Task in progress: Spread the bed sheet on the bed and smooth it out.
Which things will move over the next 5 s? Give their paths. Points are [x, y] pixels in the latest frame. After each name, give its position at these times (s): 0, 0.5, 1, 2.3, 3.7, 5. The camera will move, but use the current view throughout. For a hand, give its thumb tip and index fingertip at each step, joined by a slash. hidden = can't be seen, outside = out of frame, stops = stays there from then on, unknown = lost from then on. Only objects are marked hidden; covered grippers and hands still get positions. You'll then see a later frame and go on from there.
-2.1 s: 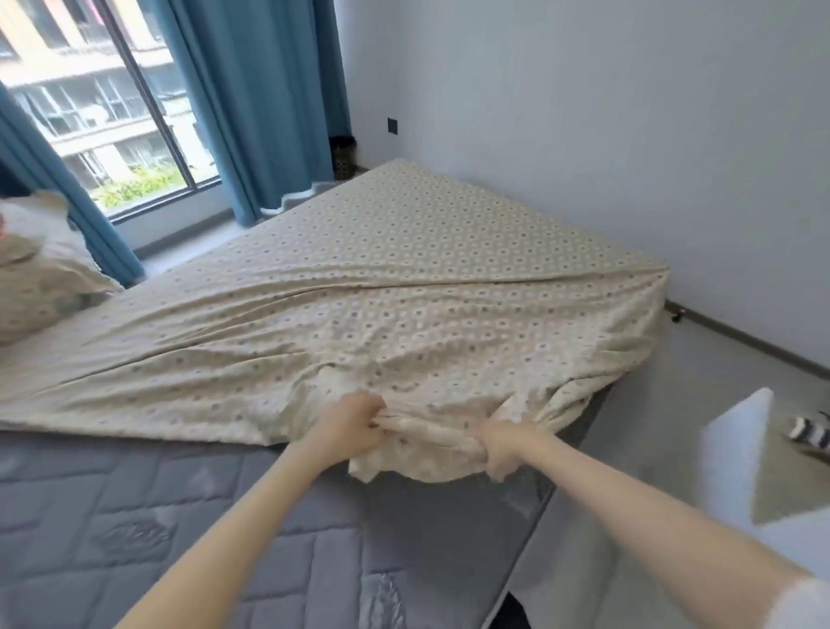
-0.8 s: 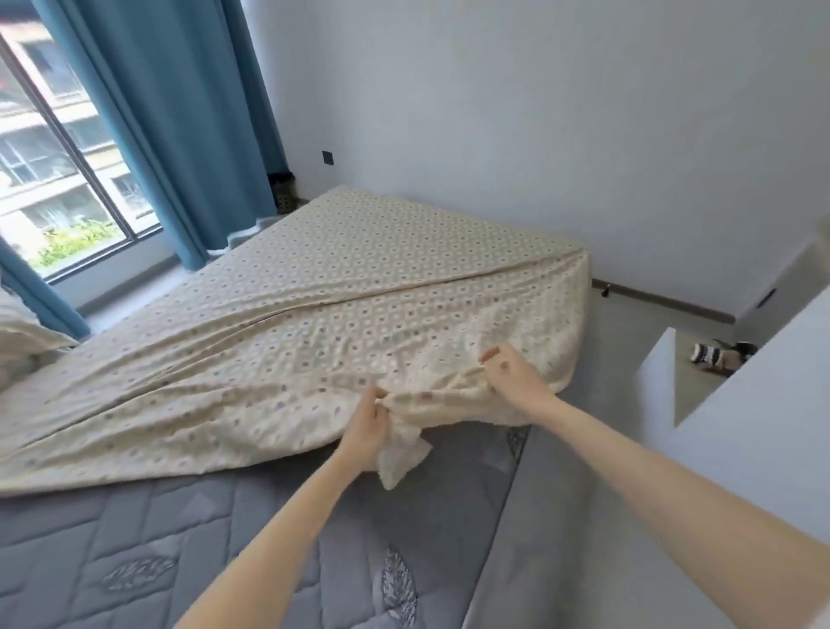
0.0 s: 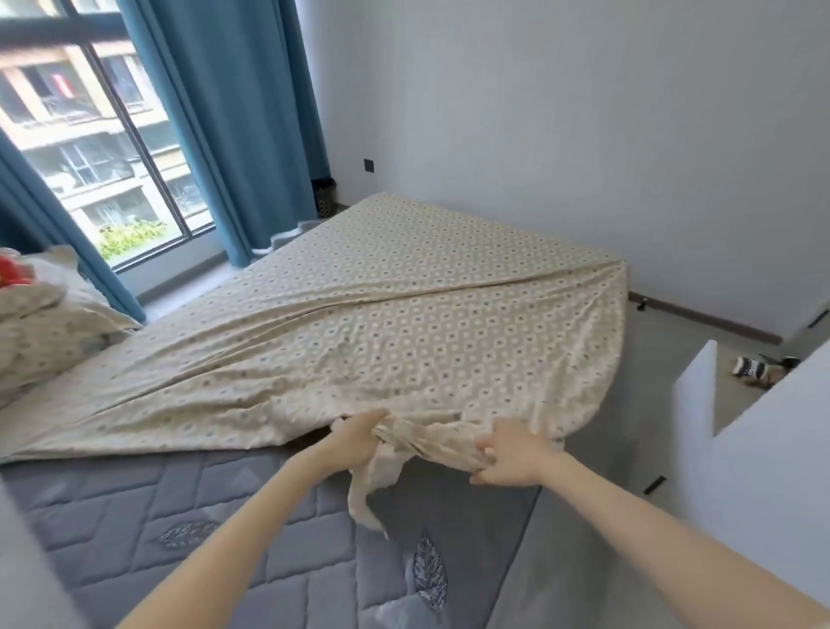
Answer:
beige patterned bed sheet: [383, 318] [346, 367] [333, 392] [313, 433] [326, 447] [382, 499]
left hand: [383, 433]/[396, 433] [316, 519]/[315, 520] [324, 623]/[331, 554] outside outside outside
right hand: [473, 479]/[486, 465] [477, 529]/[481, 521] [538, 576]/[531, 579] outside/[494, 616] outside outside

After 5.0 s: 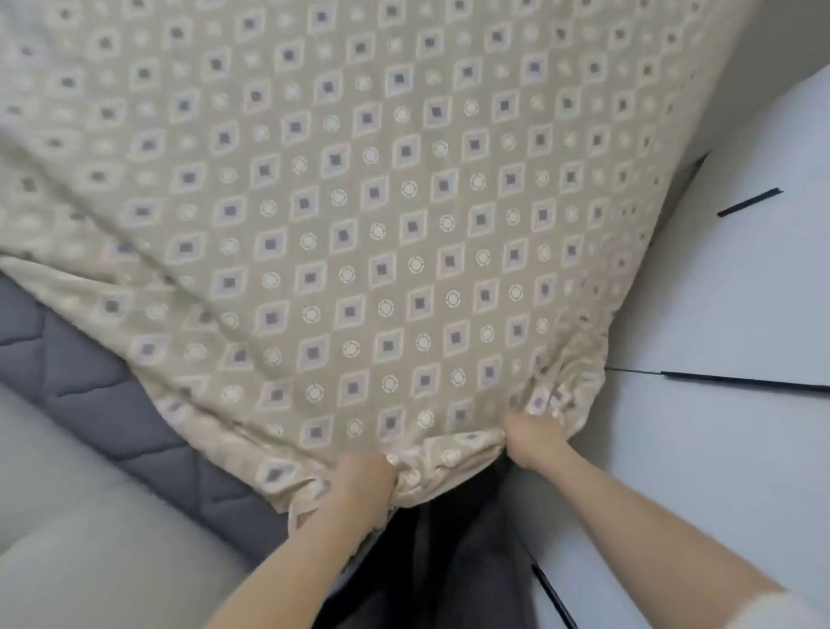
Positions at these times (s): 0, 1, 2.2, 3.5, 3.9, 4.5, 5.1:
beige patterned bed sheet: [363, 195] [275, 106] [208, 256] [287, 423] [288, 410] [297, 445] [309, 443]
left hand: [372, 487]/[376, 474] [303, 440]/[312, 431] [298, 480]/[344, 499] [369, 606]/outside [352, 606]/[340, 606] outside outside
right hand: [523, 435]/[512, 435] [416, 370]/[408, 370] [337, 403]/[345, 412] [330, 547]/[327, 539] [303, 528]/[313, 518] [288, 558]/[279, 578] [272, 534]/[242, 581]

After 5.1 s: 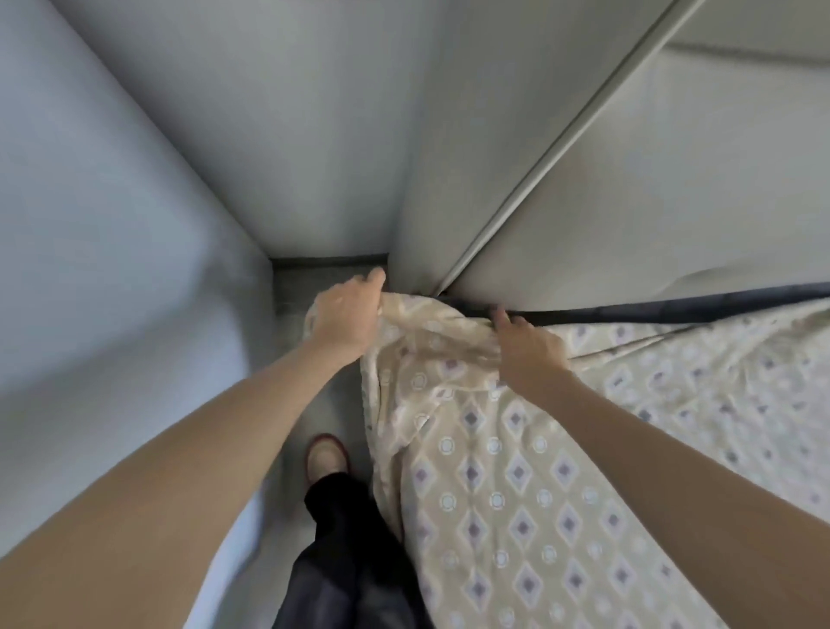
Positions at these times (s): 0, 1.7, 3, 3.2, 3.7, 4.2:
beige patterned bed sheet: [571, 467] [509, 436] [580, 389] [586, 382] [576, 376] [648, 395]
left hand: [363, 305]/[373, 291] [371, 310]/[349, 302] [417, 305]/[407, 290] [408, 292]/[405, 292] [402, 288]/[397, 293] [441, 314]/[435, 310]
right hand: [511, 355]/[499, 308] [444, 331]/[449, 315] [465, 347]/[458, 320] [472, 341]/[467, 305] [459, 333]/[454, 297] [521, 327]/[506, 315]

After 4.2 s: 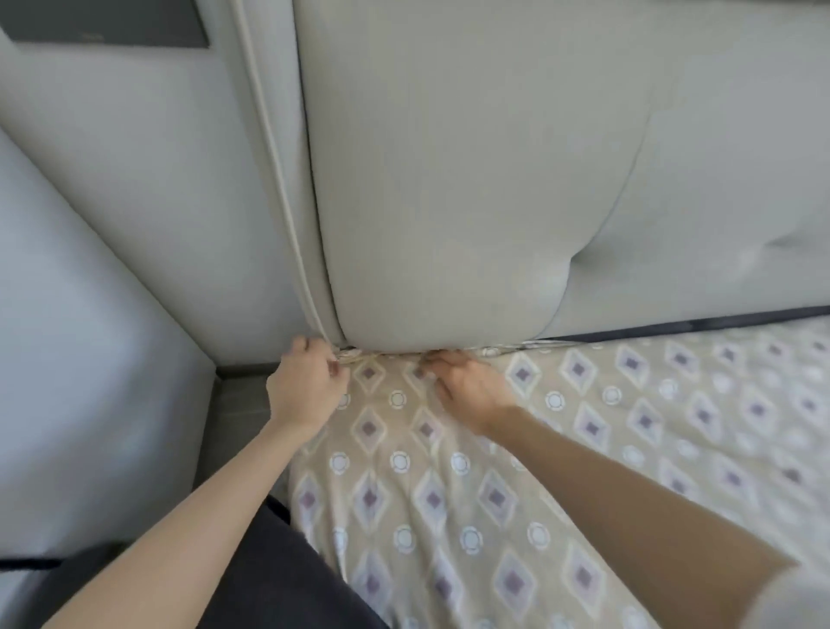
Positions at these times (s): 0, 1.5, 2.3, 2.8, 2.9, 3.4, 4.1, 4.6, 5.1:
beige patterned bed sheet: [610, 447] [662, 499] [633, 480] [641, 485] [645, 482] [649, 486] [663, 492] [663, 495] [663, 486]
left hand: [335, 359]/[330, 358] [530, 402]/[550, 400] [536, 384]/[527, 352] [531, 378]/[523, 346] [530, 380]/[528, 345] [553, 414]/[574, 382] [561, 416]/[576, 380] [561, 417]/[581, 382] [555, 418]/[575, 387]
right hand: [436, 374]/[422, 365] [625, 353]/[625, 346] [637, 355]/[680, 331] [577, 366]/[596, 348] [586, 360]/[594, 351] [598, 362]/[601, 338] [588, 378]/[595, 377] [586, 371]/[601, 381] [607, 340]/[593, 348]

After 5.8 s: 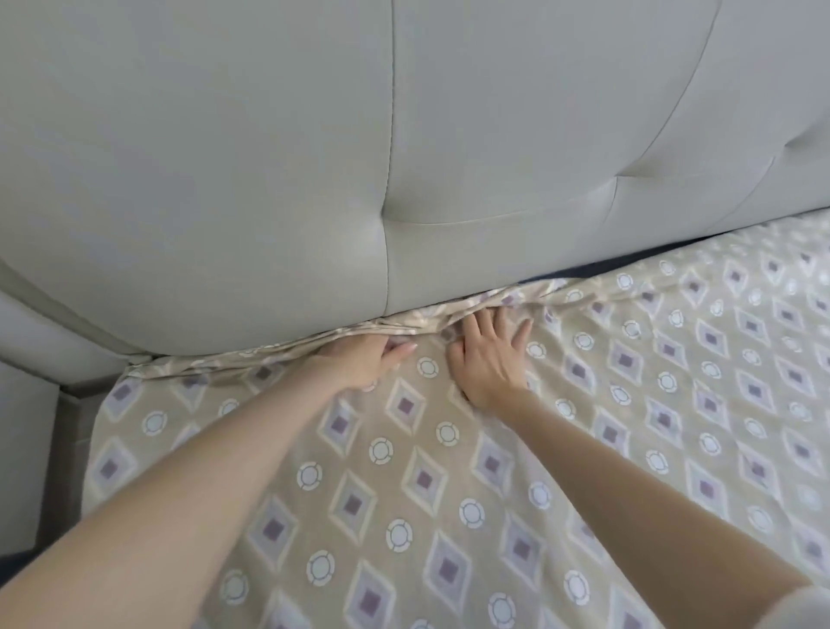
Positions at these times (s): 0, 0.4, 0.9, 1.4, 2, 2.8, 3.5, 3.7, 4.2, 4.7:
beige patterned bed sheet: [499, 454] [498, 449] [485, 464] [476, 449] [446, 469] [397, 488] [361, 494] [356, 493] [368, 440] [378, 431]
left hand: [411, 343]/[392, 358] [401, 341]/[397, 350] [372, 351]/[345, 349] [361, 360]/[356, 317] [276, 375]/[271, 341] [122, 389]/[93, 389] [122, 374]/[133, 380] [131, 369]/[142, 385] [117, 405]/[117, 412] [130, 370]/[137, 373]
right hand: [459, 337]/[460, 314] [454, 313]/[464, 324] [433, 353]/[429, 315] [414, 316]/[426, 317] [360, 351]/[362, 317] [300, 373]/[281, 329] [274, 369]/[273, 359] [278, 367]/[273, 353] [276, 369]/[272, 353] [269, 369]/[272, 354]

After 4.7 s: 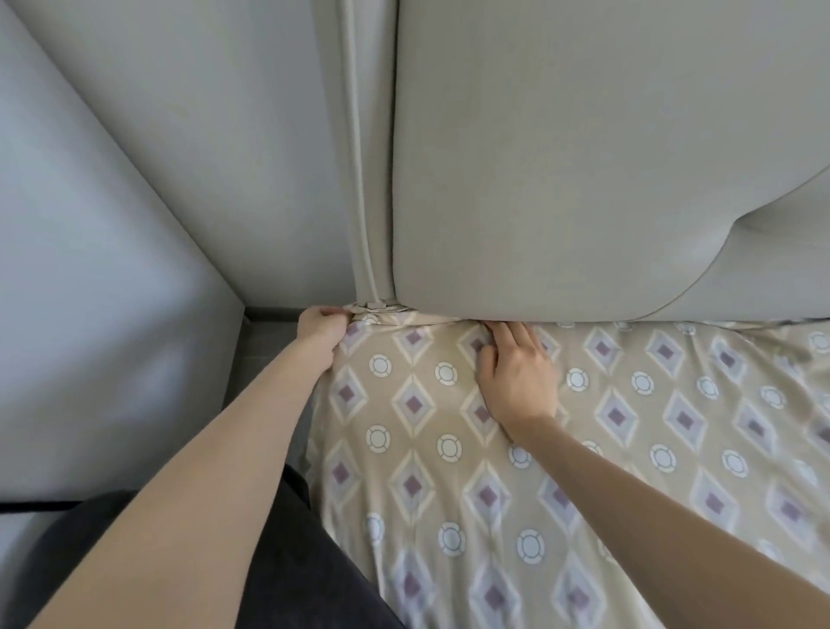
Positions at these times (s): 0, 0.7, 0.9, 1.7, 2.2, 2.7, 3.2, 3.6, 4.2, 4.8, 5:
beige patterned bed sheet: [584, 434] [591, 435] [589, 435] [594, 434] [581, 433] [577, 448] [563, 446] [556, 437] [549, 440] [553, 436] [574, 438]
left hand: [346, 311]/[349, 315] [360, 317]/[361, 310] [363, 309]/[358, 295] [357, 308]/[348, 312] [352, 310]/[348, 312] [321, 333]/[317, 357] [340, 345]/[346, 345] [357, 340]/[361, 331] [366, 321]/[371, 328] [355, 329]/[365, 345] [346, 324]/[343, 341]
right hand: [494, 345]/[485, 330] [478, 339]/[480, 335] [460, 362]/[448, 328] [427, 344]/[428, 315] [413, 343]/[399, 317] [401, 349]/[401, 306] [399, 351]/[401, 326] [395, 341]/[399, 327] [400, 341]/[396, 327] [403, 334]/[386, 322] [398, 343]/[382, 318]

